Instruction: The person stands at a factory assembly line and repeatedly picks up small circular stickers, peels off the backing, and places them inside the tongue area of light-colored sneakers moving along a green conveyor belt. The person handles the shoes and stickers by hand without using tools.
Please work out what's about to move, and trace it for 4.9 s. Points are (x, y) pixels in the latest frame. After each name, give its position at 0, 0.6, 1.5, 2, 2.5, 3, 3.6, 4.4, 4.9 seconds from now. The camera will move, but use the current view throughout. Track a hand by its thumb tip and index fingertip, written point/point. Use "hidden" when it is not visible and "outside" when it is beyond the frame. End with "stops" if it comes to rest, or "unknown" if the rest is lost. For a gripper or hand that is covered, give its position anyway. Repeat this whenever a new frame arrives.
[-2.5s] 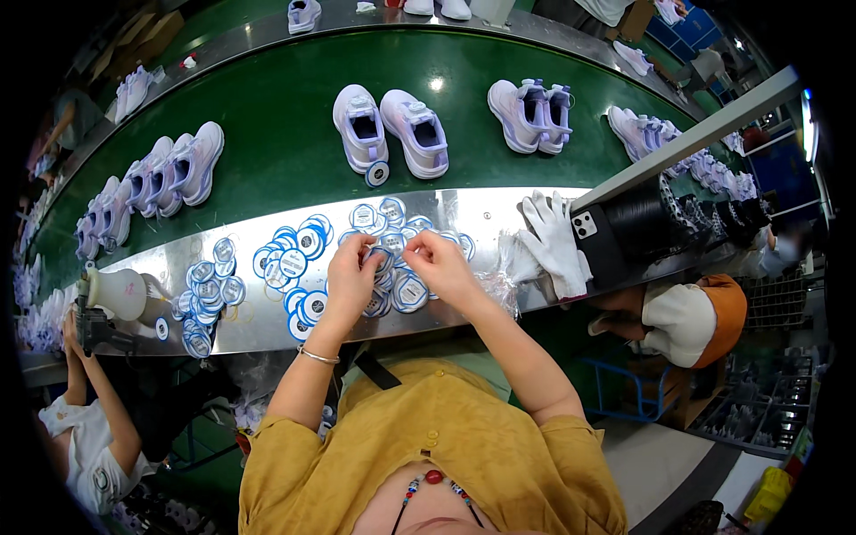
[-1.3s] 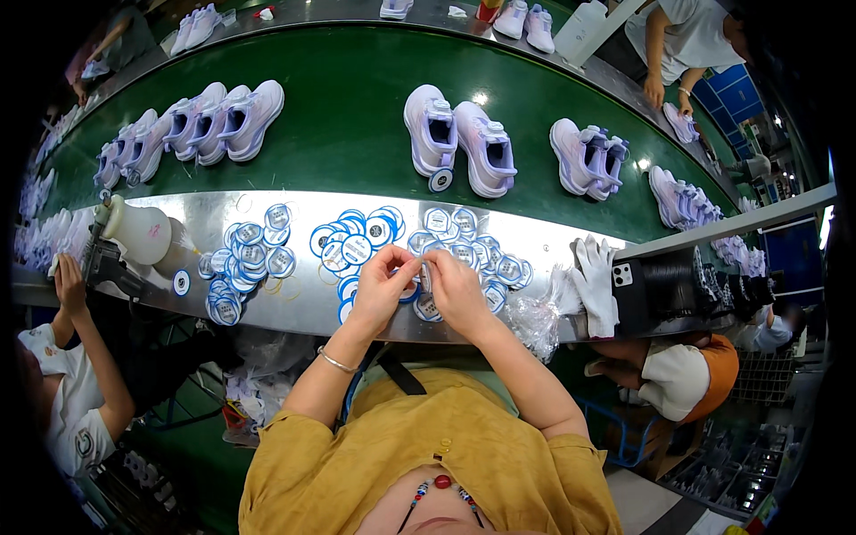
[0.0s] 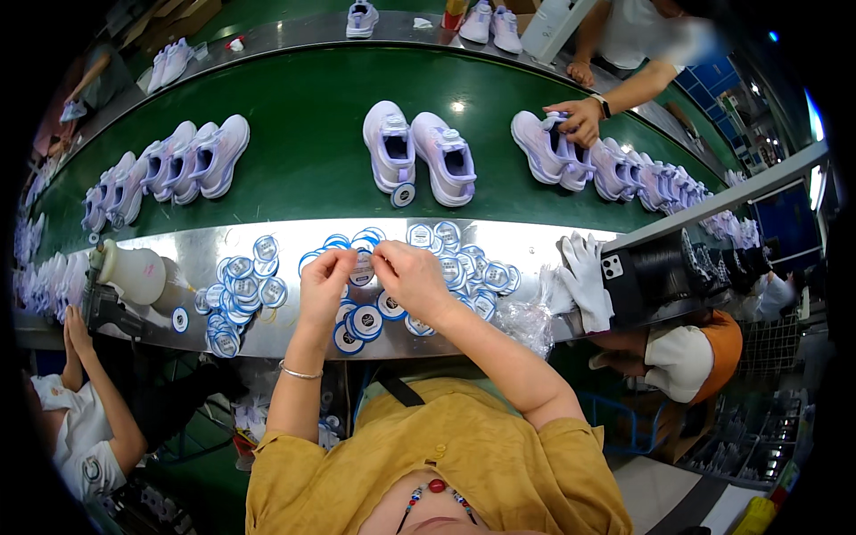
pair of lavender sneakers: (552, 148) (552, 148) (552, 148) (552, 148) (552, 148) (582, 162) (484, 158) stops
round blue and white tag: (361, 270) (423, 241) (425, 240) (506, 245) (574, 252) (582, 262) hidden hidden hidden
thin clear plastic tag fastener: (364, 253) (423, 230) (425, 224) (473, 212) (577, 239) (582, 249) (479, 187) (463, 185) (463, 174)
left hand: (352, 254)/(357, 259) (415, 233)/(413, 234) (418, 231)/(420, 222) (464, 212)/(470, 202) (595, 184)/(599, 176) (570, 177)/(569, 175) (456, 199)/(447, 179) (444, 179)/(448, 180) (441, 179)/(449, 168)
right hand: (378, 258)/(381, 259) (435, 235)/(429, 227) (433, 234)/(429, 225) (481, 223)/(479, 220) (578, 241)/(575, 244) (585, 253)/(582, 255) (494, 195)/(494, 198) (485, 195)/(481, 190) (485, 187)/(479, 181)

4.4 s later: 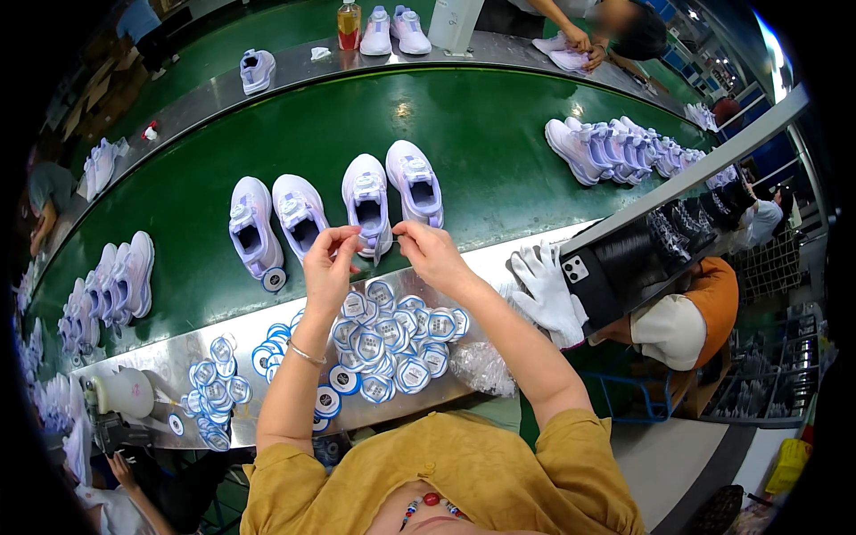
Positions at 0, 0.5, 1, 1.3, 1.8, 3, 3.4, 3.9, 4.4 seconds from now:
thin clear plastic tag fastener: (377, 235) (372, 225) (344, 243) (341, 240) (334, 224) (306, 212) (303, 220) (299, 233) hidden
left hand: (354, 236)/(359, 235) (350, 238)/(356, 221) (320, 227)/(321, 220) (325, 229)/(324, 222) (327, 226)/(331, 226) (297, 230)/(298, 218) (297, 238)/(298, 222) (292, 244)/(291, 230) (328, 259)/(317, 224)
right hand: (404, 240)/(398, 234) (400, 232)/(391, 228) (362, 254)/(383, 246) (350, 253)/(362, 252) (339, 238)/(343, 235) (317, 228)/(317, 223) (313, 231)/(312, 228) (303, 252)/(309, 246) (341, 242)/(339, 240)

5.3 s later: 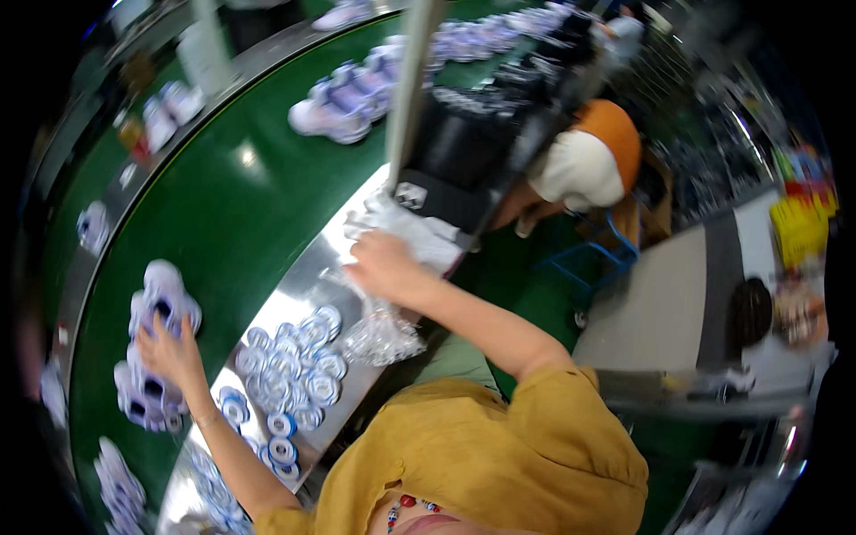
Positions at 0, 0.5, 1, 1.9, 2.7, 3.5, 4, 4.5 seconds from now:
pair of lavender sneakers: (165, 305) (154, 330) stops
round blue and white tag: hidden hidden hidden (323, 317) (312, 323) (307, 327) (291, 309) hidden
thin clear plastic tag fastener: hidden hidden (327, 261) (343, 290) (323, 308) (318, 291) (412, 249) (498, 193)
left hand: (181, 318)/(156, 313) (347, 313)/(337, 295) (372, 315)/(356, 284) (329, 333)/(319, 313) (313, 329)/(298, 313) (298, 325)/(298, 326) (280, 299)/(280, 295) (261, 165)/(268, 165)
right hand: (352, 270)/(357, 258) (342, 267)/(343, 263) (326, 264)/(325, 258) (352, 289)/(346, 289) (328, 309)/(332, 305) (325, 304)/(327, 293) (419, 261)/(416, 252) (509, 197)/(503, 193)

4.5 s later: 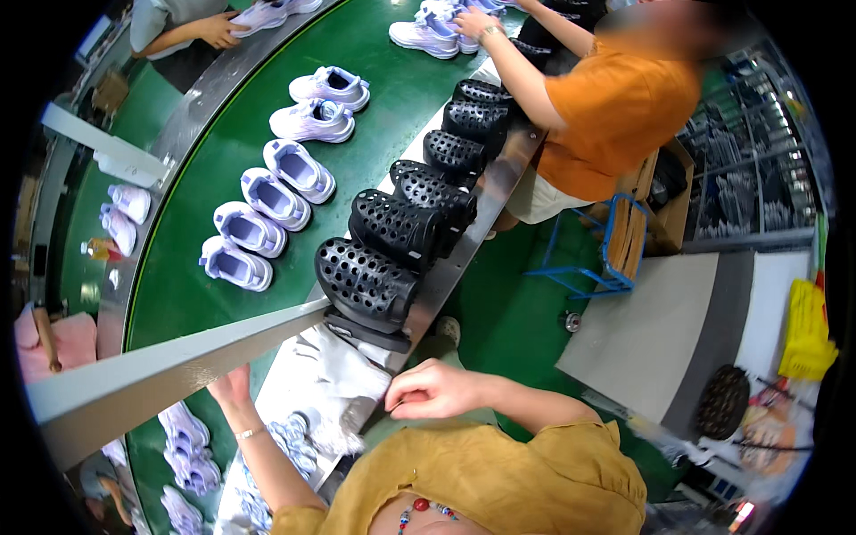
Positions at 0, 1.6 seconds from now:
pair of lavender sneakers: (243, 247) (205, 165)
thin clear plastic tag fastener: (388, 409) (217, 187)
left hand: (206, 338)/(211, 335) (201, 220)/(194, 234)
right hand: (398, 413)/(394, 407) (230, 199)/(236, 198)

